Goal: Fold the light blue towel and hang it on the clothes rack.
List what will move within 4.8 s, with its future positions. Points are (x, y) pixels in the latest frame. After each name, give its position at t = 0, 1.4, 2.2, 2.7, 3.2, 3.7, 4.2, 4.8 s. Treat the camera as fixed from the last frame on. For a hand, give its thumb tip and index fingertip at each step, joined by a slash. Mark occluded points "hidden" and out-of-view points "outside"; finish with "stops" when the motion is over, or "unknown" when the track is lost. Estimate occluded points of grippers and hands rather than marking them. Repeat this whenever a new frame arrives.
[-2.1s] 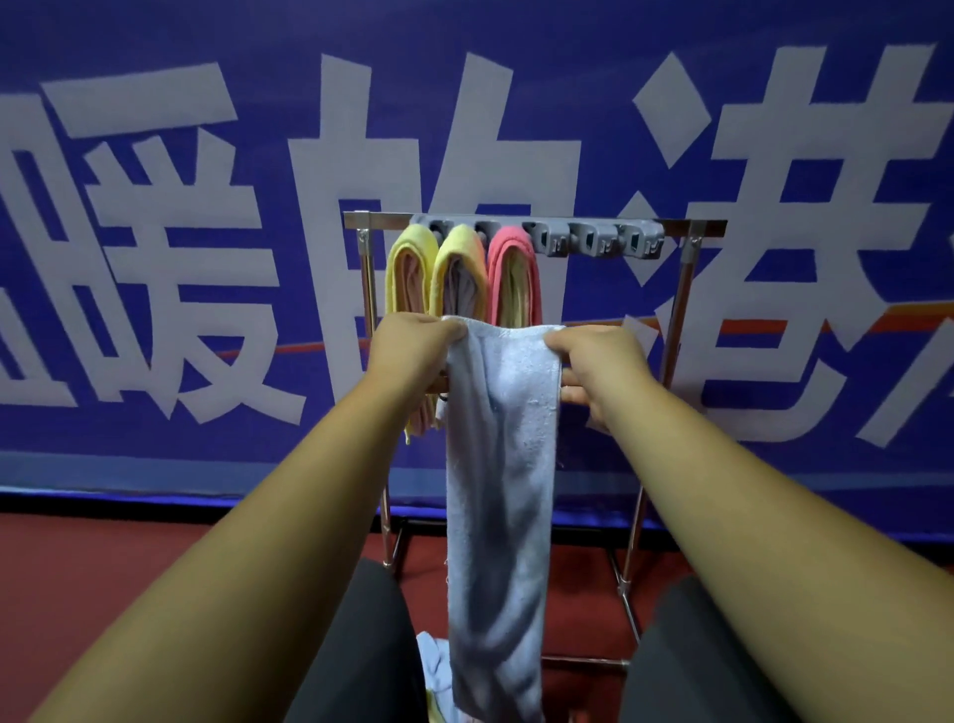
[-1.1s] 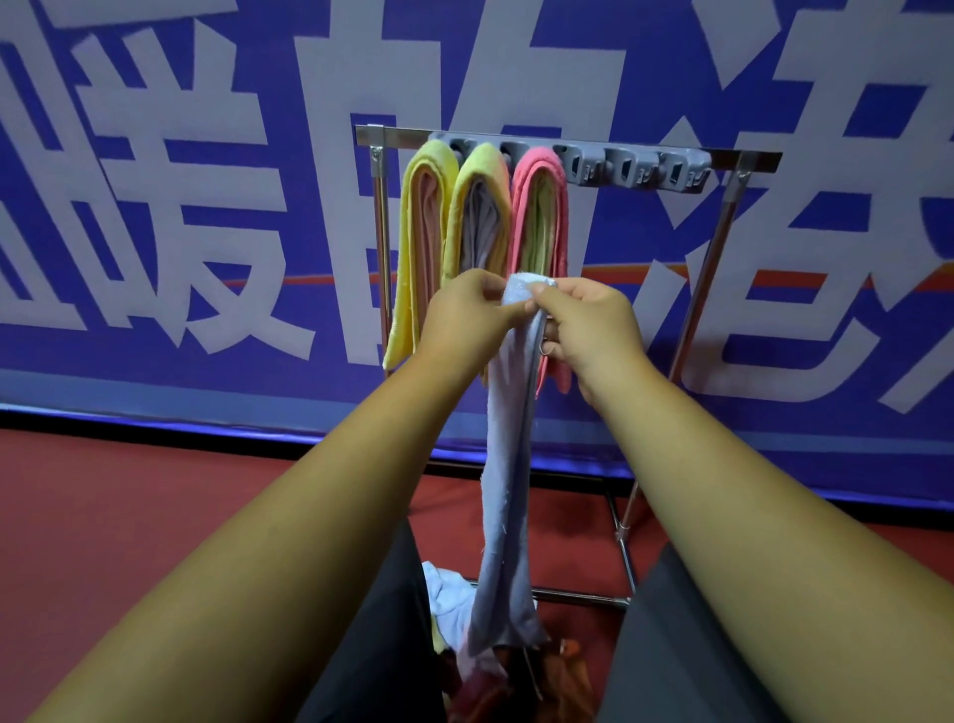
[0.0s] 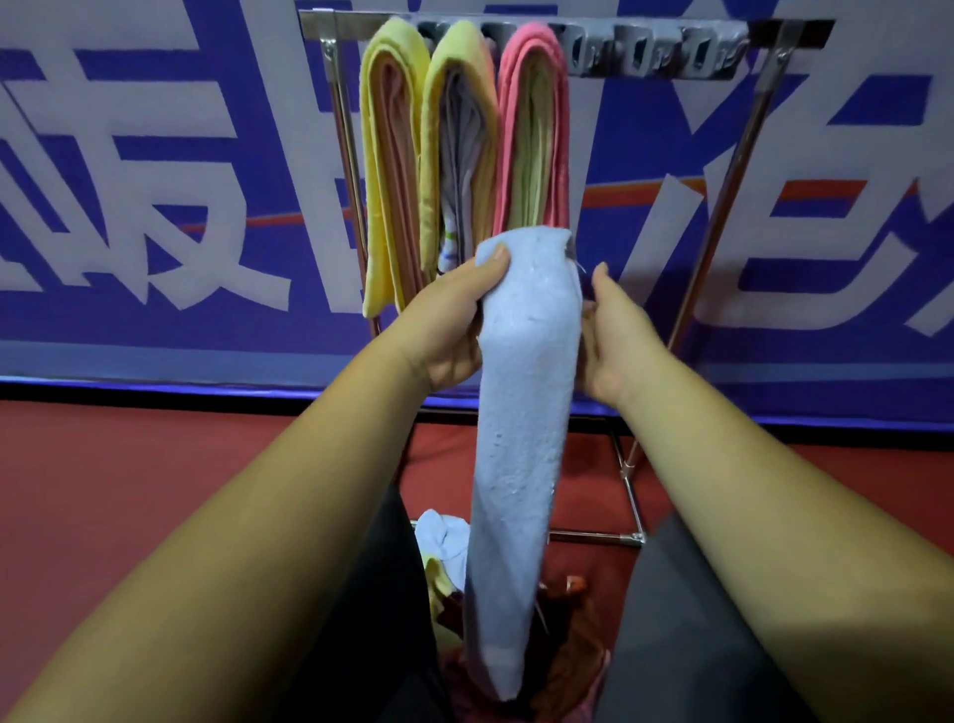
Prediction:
light blue towel: (523, 410) (506, 379) (515, 362) (518, 365) (548, 353) (597, 333) (629, 143) (650, 131)
left hand: (506, 259)/(541, 272) (496, 409)/(486, 407) (478, 368)/(477, 353) (490, 373)/(491, 361) (484, 398)/(478, 395) (576, 372)/(556, 370) (596, 136)/(581, 169) (578, 17)/(568, 33)
right hand: (598, 265)/(540, 290) (521, 377)/(521, 336) (516, 377)/(556, 361) (548, 377)/(546, 372) (575, 366)/(565, 375) (627, 334)/(619, 356) (678, 162)/(664, 184) (684, 31)/(683, 49)

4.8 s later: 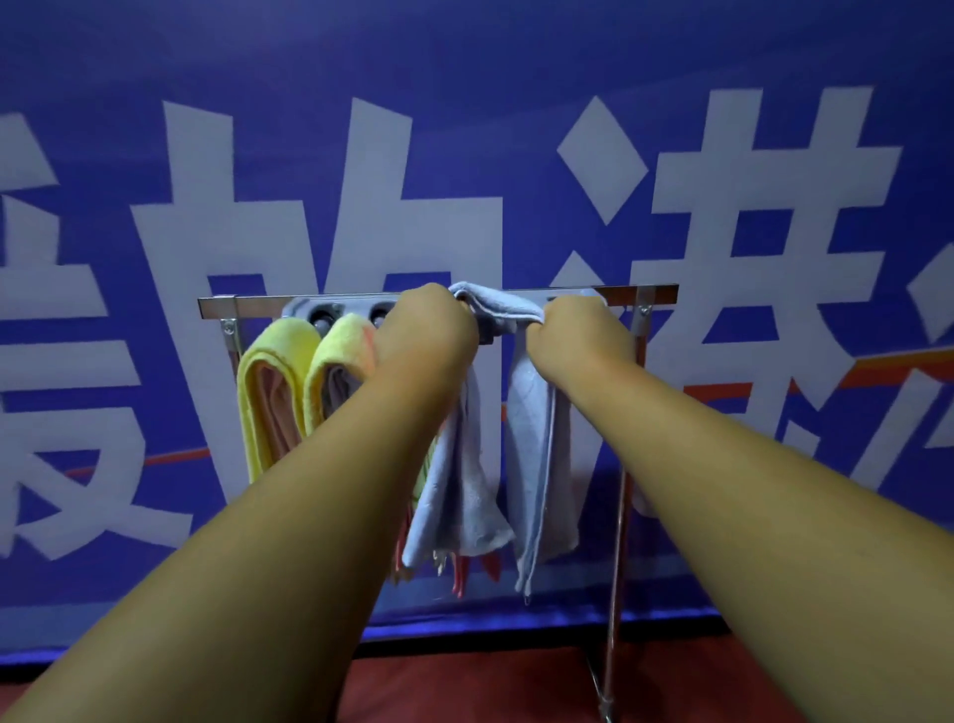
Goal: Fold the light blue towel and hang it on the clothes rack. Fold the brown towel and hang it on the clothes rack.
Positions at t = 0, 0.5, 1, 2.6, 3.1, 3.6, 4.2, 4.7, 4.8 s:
light blue towel: (534, 402) (502, 378) (484, 421) hidden hidden hidden hidden (419, 641) (419, 641)
left hand: (449, 317)/(444, 324) (462, 356)/(458, 358) (489, 487)/(486, 479) outside outside outside outside outside outside/(417, 703)
right hand: (548, 321)/(551, 332) (536, 388)/(543, 402) (506, 486)/(514, 484) outside outside outside outside outside outside

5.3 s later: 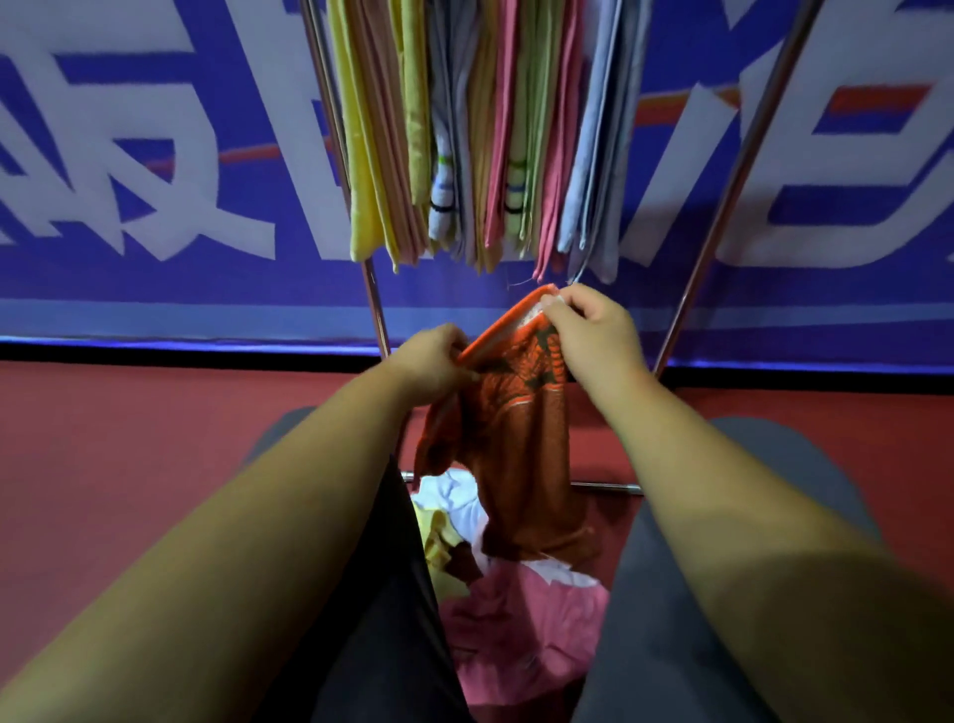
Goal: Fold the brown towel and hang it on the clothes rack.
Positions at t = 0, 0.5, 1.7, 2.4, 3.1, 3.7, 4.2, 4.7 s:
brown towel with orange leaf border: (514, 432) (535, 428) (491, 428) (513, 421) (494, 404) (486, 301) (487, 236) (519, 228)
left hand: (475, 381)/(464, 358) (427, 357)/(429, 352) (481, 332)/(489, 305) (495, 342)/(467, 366) (458, 281)/(436, 273) (433, 82)/(422, 65) outside outside
right hand: (547, 297)/(555, 325) (614, 276)/(605, 296) (514, 316)/(502, 314) (549, 298)/(543, 313) (559, 276)/(551, 255) (595, 86)/(579, 66) outside outside

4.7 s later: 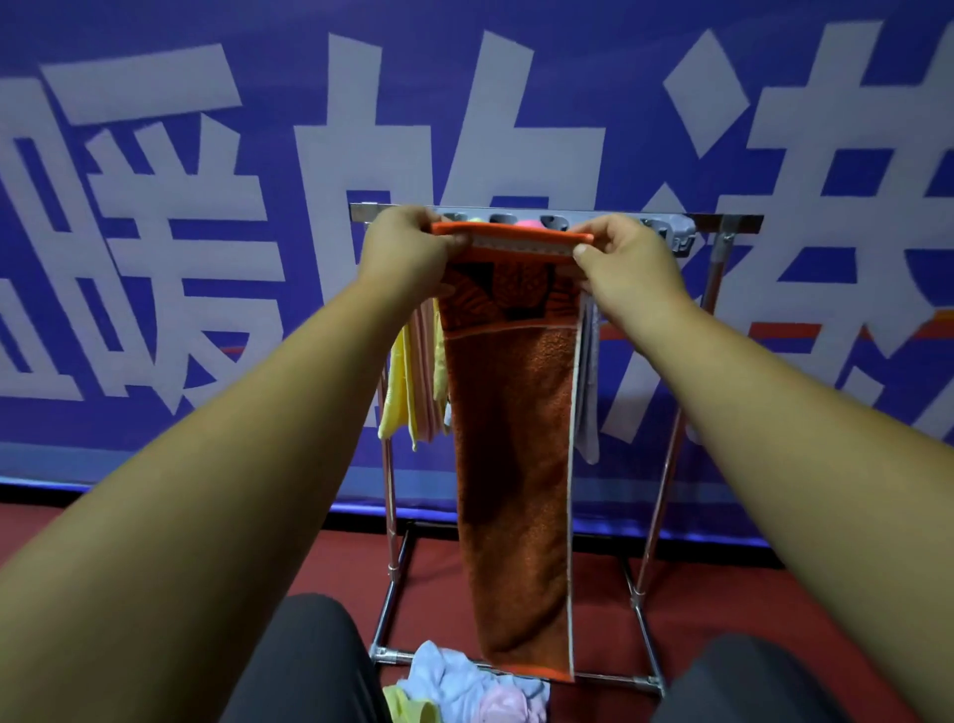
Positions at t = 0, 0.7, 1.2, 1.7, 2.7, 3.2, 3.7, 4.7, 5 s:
brown towel with orange leaf border: (514, 447) (481, 469) (506, 500) (507, 441) (506, 496) (513, 475) (515, 527) (553, 489) (563, 483)
left hand: (464, 231)/(456, 227) (464, 260)/(446, 267) (511, 291)/(524, 289) (520, 299)/(532, 272) (506, 358)/(510, 356) (476, 382)/(488, 396) (484, 558)/(484, 557) (489, 572)/(495, 565) (485, 592)/(488, 579)
right hand: (575, 244)/(563, 233) (546, 284)/(542, 281) (524, 284)/(513, 292) (523, 287)/(508, 279) (542, 333)/(484, 382) (511, 451)/(499, 449) (525, 521)/(525, 502) (547, 518)/(590, 498) (564, 501)/(605, 489)

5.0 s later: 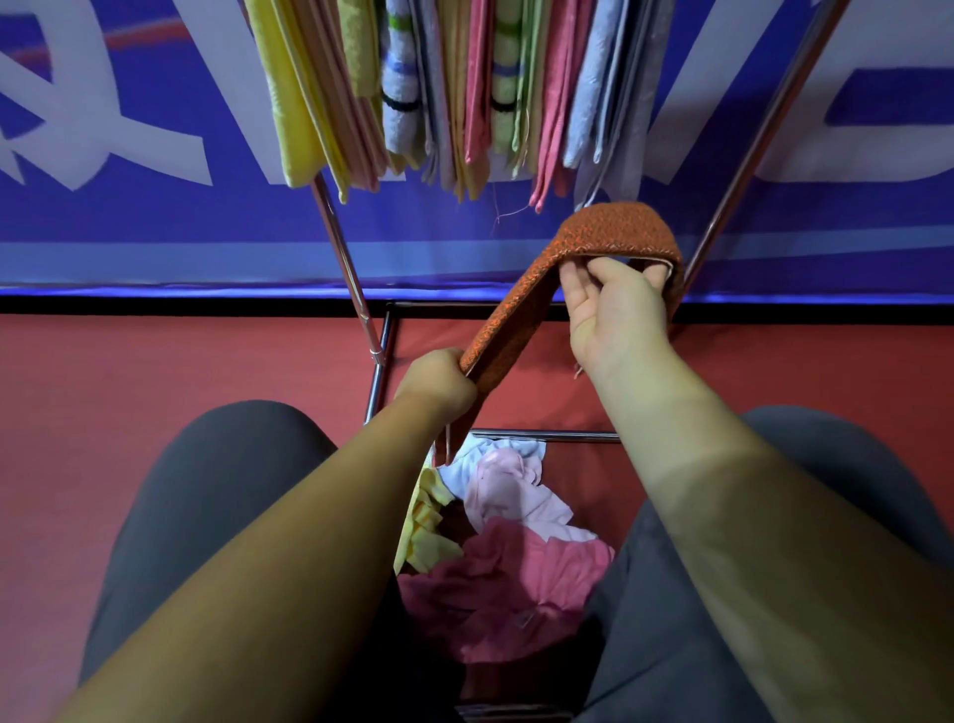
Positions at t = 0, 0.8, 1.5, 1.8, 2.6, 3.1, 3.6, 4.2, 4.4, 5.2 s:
brown towel with orange leaf border: (581, 241) (597, 247) (565, 245) (522, 252) (527, 261) (560, 161) (607, 25) outside outside outside
left hand: (474, 387)/(476, 371) (483, 394)/(469, 388) (528, 380)/(501, 359) (546, 342)/(518, 312) (501, 266)/(482, 266) (512, 186)/(504, 201) (627, 37)/(586, 31) outside outside outside
right hand: (584, 268)/(645, 246) (613, 244)/(639, 242) (582, 237)/(566, 244) (529, 248)/(501, 278) (537, 317)/(532, 354) (624, 197)/(599, 181) outside outside outside outside

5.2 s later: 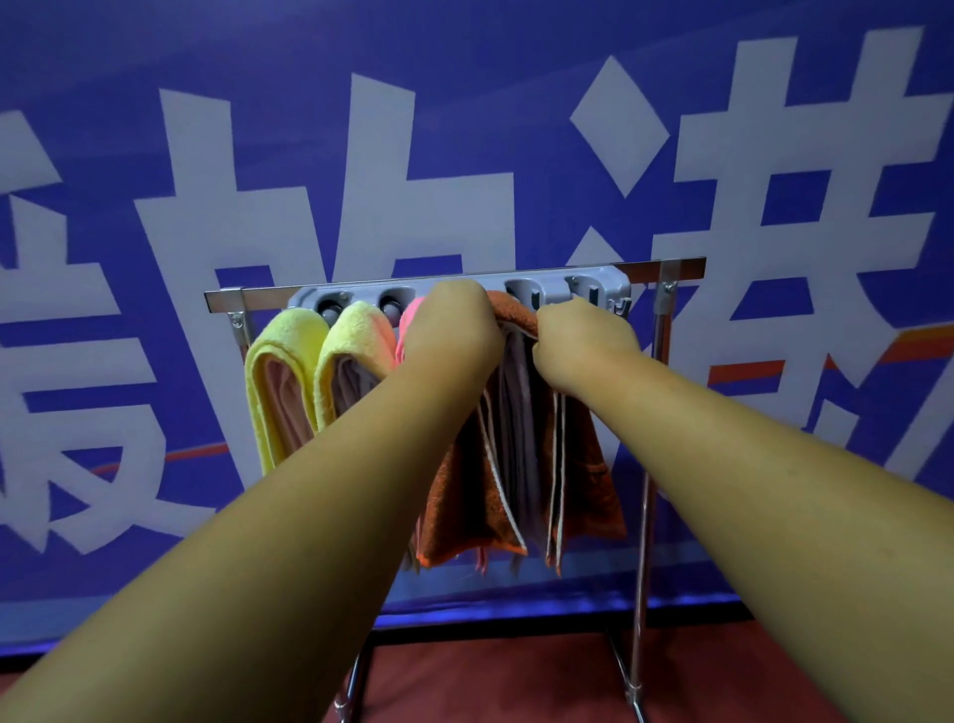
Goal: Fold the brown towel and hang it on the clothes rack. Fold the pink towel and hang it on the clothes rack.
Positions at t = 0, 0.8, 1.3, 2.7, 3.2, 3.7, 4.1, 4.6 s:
brown towel with orange leaf border: (510, 316) (484, 359) (483, 363) (569, 522) hidden hidden hidden hidden
left hand: (478, 332)/(486, 329) (479, 449)/(494, 429) (451, 453)/(456, 434) outside outside outside outside (431, 716)/outside
right hand: (562, 341)/(553, 342) (505, 433)/(526, 438) (531, 416)/(540, 428) outside outside outside outside outside

